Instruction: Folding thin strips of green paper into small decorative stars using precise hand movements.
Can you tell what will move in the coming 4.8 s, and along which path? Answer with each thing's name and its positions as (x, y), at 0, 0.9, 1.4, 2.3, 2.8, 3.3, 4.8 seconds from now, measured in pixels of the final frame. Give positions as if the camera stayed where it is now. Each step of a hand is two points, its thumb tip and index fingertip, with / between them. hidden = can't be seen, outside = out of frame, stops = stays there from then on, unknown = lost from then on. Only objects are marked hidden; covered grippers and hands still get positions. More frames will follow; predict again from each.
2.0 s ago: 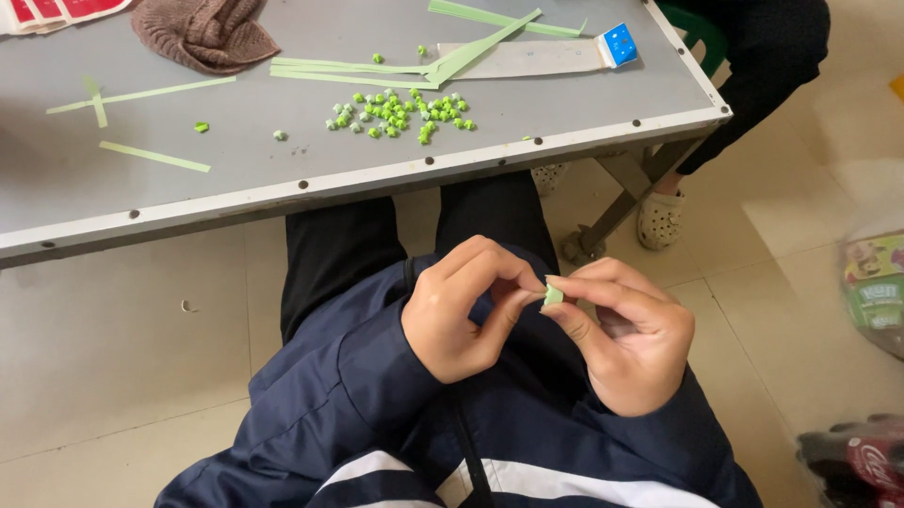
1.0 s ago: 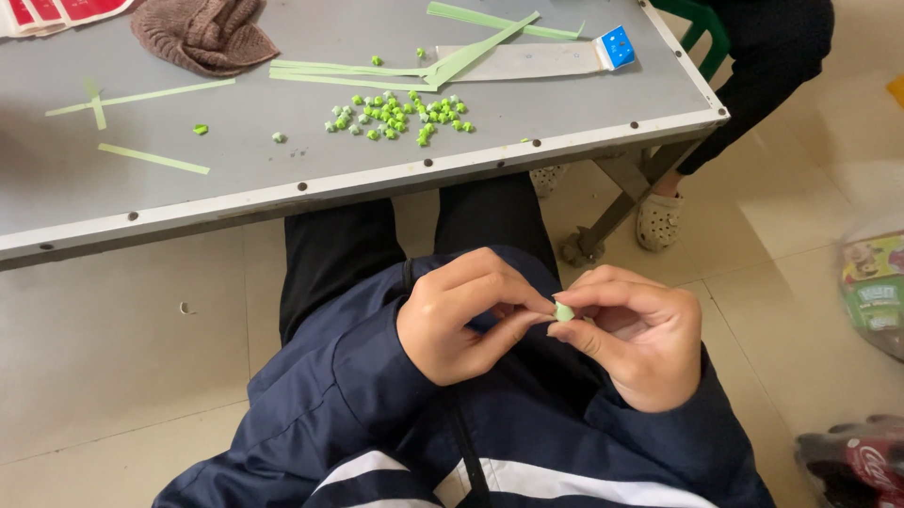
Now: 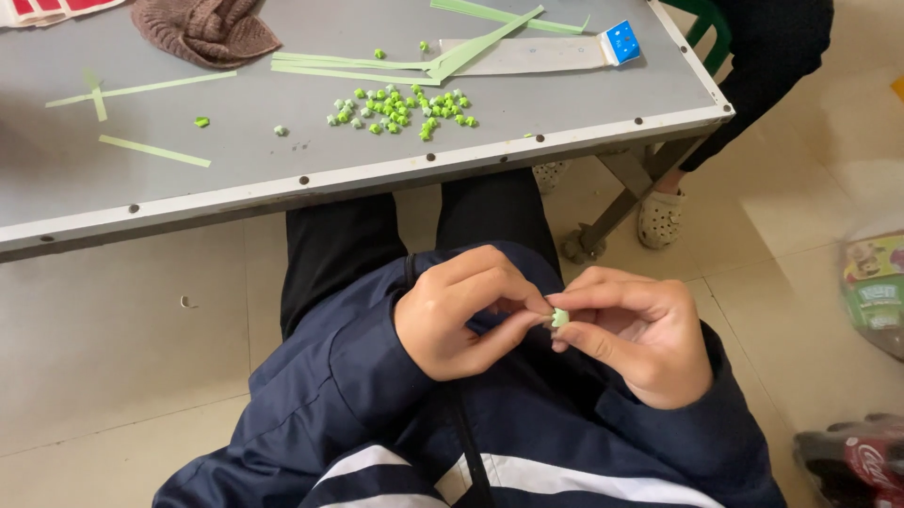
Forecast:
small pale green paper star: (559, 317) (556, 302) (560, 323) (556, 308) (545, 271) (502, 162) (474, 88)
left hand: (539, 314)/(543, 310) (544, 301)/(545, 300) (545, 318)/(546, 315) (542, 307)/(542, 307) (519, 265)/(518, 267) (496, 156)/(499, 161) (449, 25)/(459, 12)
right hand: (558, 334)/(550, 307) (546, 322)/(557, 294) (548, 344)/(553, 312) (541, 330)/(557, 305) (528, 290)/(543, 271) (494, 154)/(495, 142) (478, 56)/(486, 29)

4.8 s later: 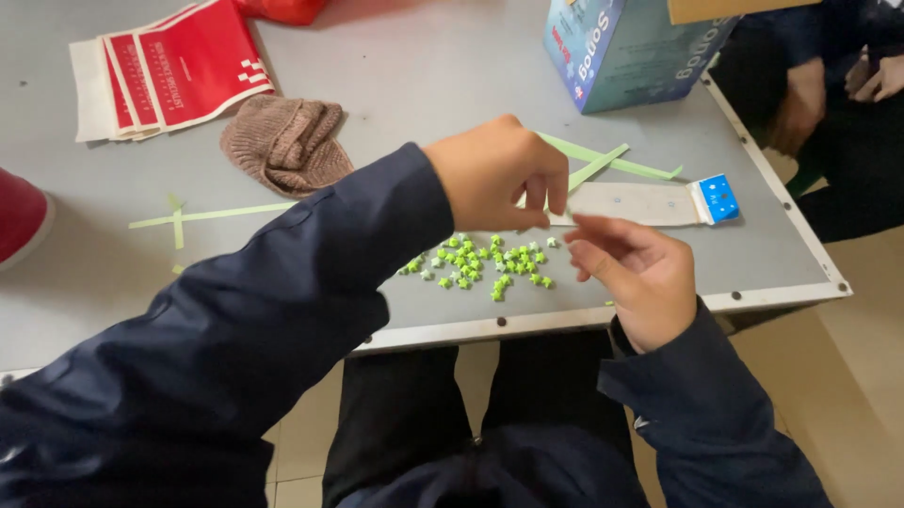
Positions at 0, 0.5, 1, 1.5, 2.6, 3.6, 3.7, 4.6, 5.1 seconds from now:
thin green paper strip: (565, 214) (569, 403) outside (617, 394) (514, 405) (586, 405) (579, 443) (557, 465) (560, 439)
thin green paper strip: (565, 214) (572, 427) outside (620, 416) (513, 426) (587, 431) (580, 464) (547, 459) (530, 422)
left hand: (544, 219)/(557, 209) (545, 445)/(555, 412) outside (558, 468)/(557, 446) (525, 424)/(538, 410) (556, 496)/(552, 471) (551, 491)/(544, 464) (554, 460)/(555, 457) (548, 426)/(556, 430)
right hand: (570, 248)/(581, 217) (605, 385)/(598, 379) (567, 444)/(559, 462) (569, 415)/(546, 411) (555, 429)/(547, 424) (557, 444)/(566, 431) (560, 452)/(563, 441) (553, 466)/(541, 457) (555, 445)/(550, 425)

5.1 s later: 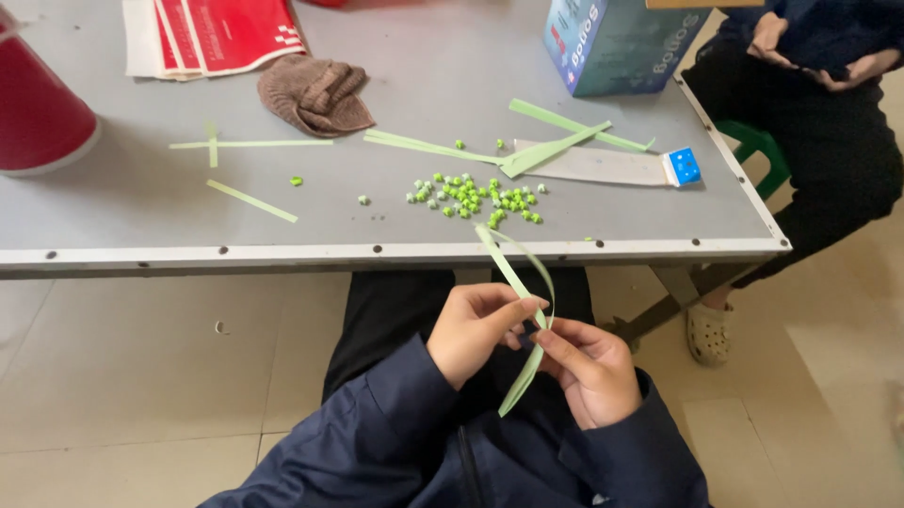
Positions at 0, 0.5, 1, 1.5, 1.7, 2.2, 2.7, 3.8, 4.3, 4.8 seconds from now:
thin green paper strip: (545, 325) (616, 306) (634, 309) (587, 310) (571, 331) (590, 386) (510, 416) (479, 317) (492, 324) (507, 321)
thin green paper strip: (523, 294) (521, 234) (487, 162) stops
left hand: (536, 303)/(543, 310) (507, 200)/(506, 223) (485, 130)/(455, 110) (551, 344)/(548, 347) (533, 362)/(527, 364) (545, 442)/(562, 445) (543, 353)/(552, 349) (505, 314)/(505, 304) (520, 335)/(530, 328) (506, 331)/(520, 325)
right hand: (540, 337)/(537, 323) (596, 322)/(596, 322) (610, 318)/(617, 325) (566, 322)/(566, 334) (587, 315)/(585, 320) (636, 298)/(633, 300) (553, 316)/(560, 337) (560, 374)/(541, 300) (549, 341)/(543, 331) (563, 346)/(557, 337)

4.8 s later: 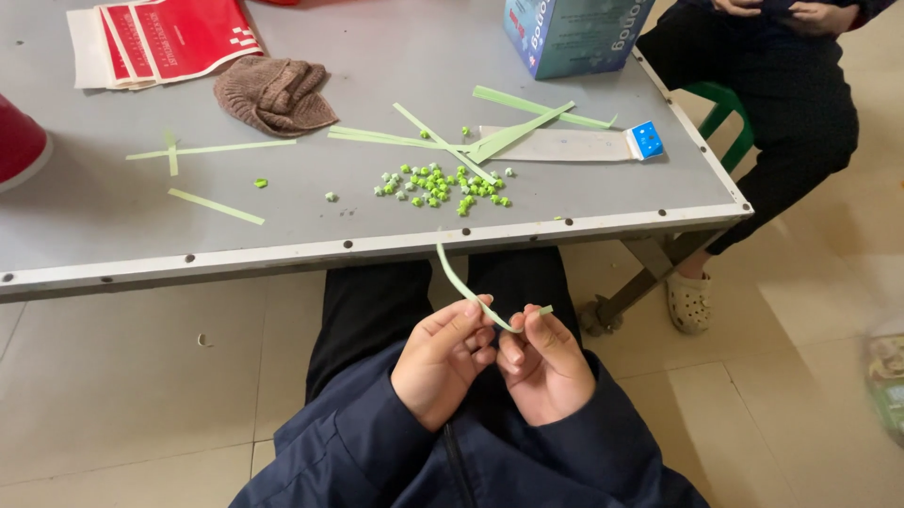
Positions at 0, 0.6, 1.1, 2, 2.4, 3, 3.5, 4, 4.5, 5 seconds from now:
thin green paper strip: (477, 301) (500, 298) (523, 317) (540, 329) (535, 330) (542, 327) (572, 325) (576, 335) (574, 331) (564, 325)
left hand: (476, 310)/(490, 303) (493, 320)/(507, 327) (498, 331)/(508, 327) (495, 326)/(492, 334) (485, 308)/(489, 310) (498, 326)/(495, 322) (511, 339)/(507, 330) (509, 340)/(508, 344) (509, 336)/(510, 347) (509, 349)/(502, 353)
right hand: (534, 320)/(527, 312) (518, 344)/(513, 339) (511, 342)/(511, 328) (505, 335)/(507, 334) (503, 332)/(508, 324) (508, 341)/(520, 321) (509, 345)/(522, 331) (511, 347)/(524, 339) (516, 346)/(527, 336) (516, 347)/(523, 342)

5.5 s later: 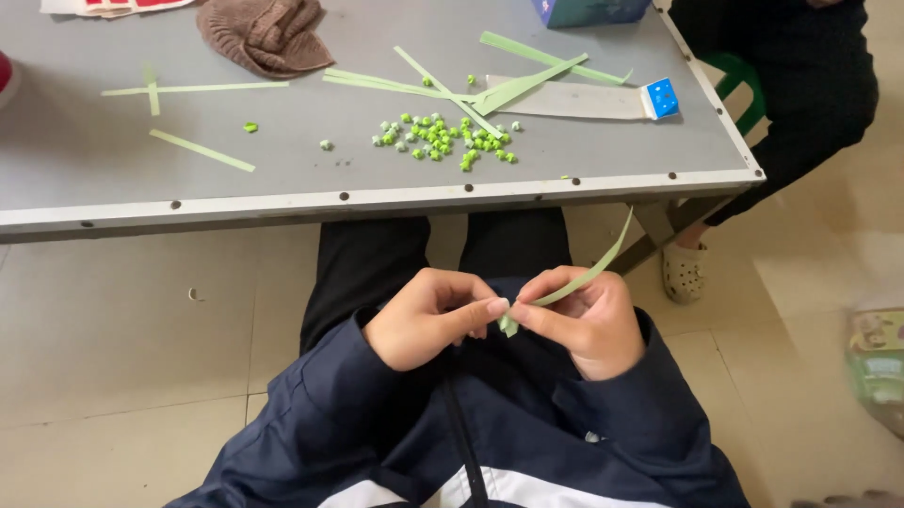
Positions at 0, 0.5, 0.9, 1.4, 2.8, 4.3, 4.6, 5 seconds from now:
thin green paper strip: (562, 291) (565, 289) (576, 285) (545, 271) (498, 284) (492, 275) (492, 279) (493, 282)
left hand: (502, 306)/(504, 319) (506, 311)/(502, 306) (502, 318)/(500, 316) (505, 330)/(505, 323) (492, 289)/(498, 286) (496, 284)/(498, 288) (495, 289)/(498, 295) (493, 295)/(494, 301)
right hand: (512, 316)/(524, 301) (512, 312)/(525, 299) (505, 315)/(520, 300) (516, 298)/(528, 286) (512, 317)/(509, 304) (505, 321)/(504, 310) (504, 326)/(506, 307) (500, 332)/(499, 312)

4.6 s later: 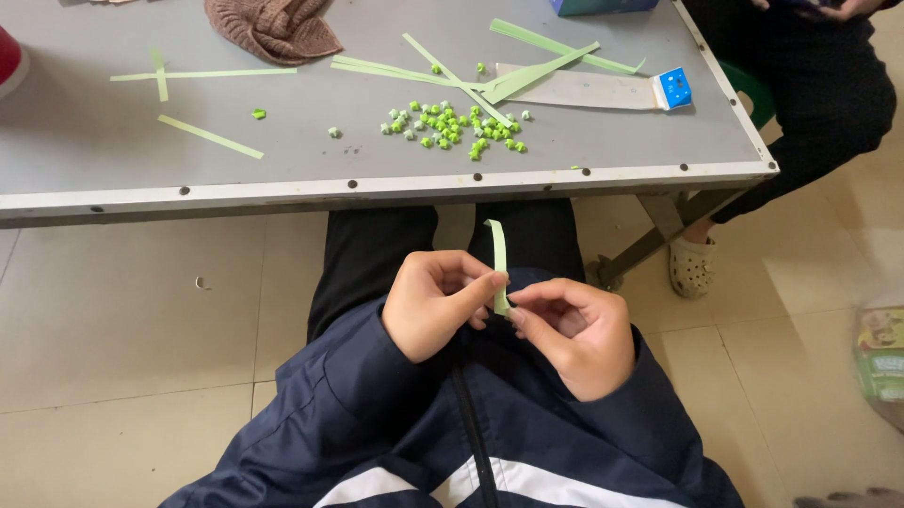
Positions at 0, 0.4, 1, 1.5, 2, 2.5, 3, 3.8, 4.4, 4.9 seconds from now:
thin green paper strip: (500, 268) (501, 271) (504, 269) (506, 269) (506, 272) (507, 269) (510, 262) (508, 254) (549, 356) (555, 352)
left hand: (503, 278)/(506, 284) (501, 284)/(502, 290) (505, 282)/(506, 286) (509, 288)/(510, 288) (510, 299)/(510, 289) (517, 299)/(516, 288) (528, 301)/(524, 284) (526, 300)/(520, 284) (509, 279)/(515, 263) (517, 282)/(520, 261)
right hand: (511, 315)/(514, 296) (508, 321)/(507, 301) (509, 321)/(508, 301) (512, 316)/(512, 297) (513, 314)/(513, 295) (524, 315)/(525, 295) (520, 305)/(527, 295) (541, 293)/(532, 293) (512, 300)/(533, 292) (526, 286)/(530, 282)

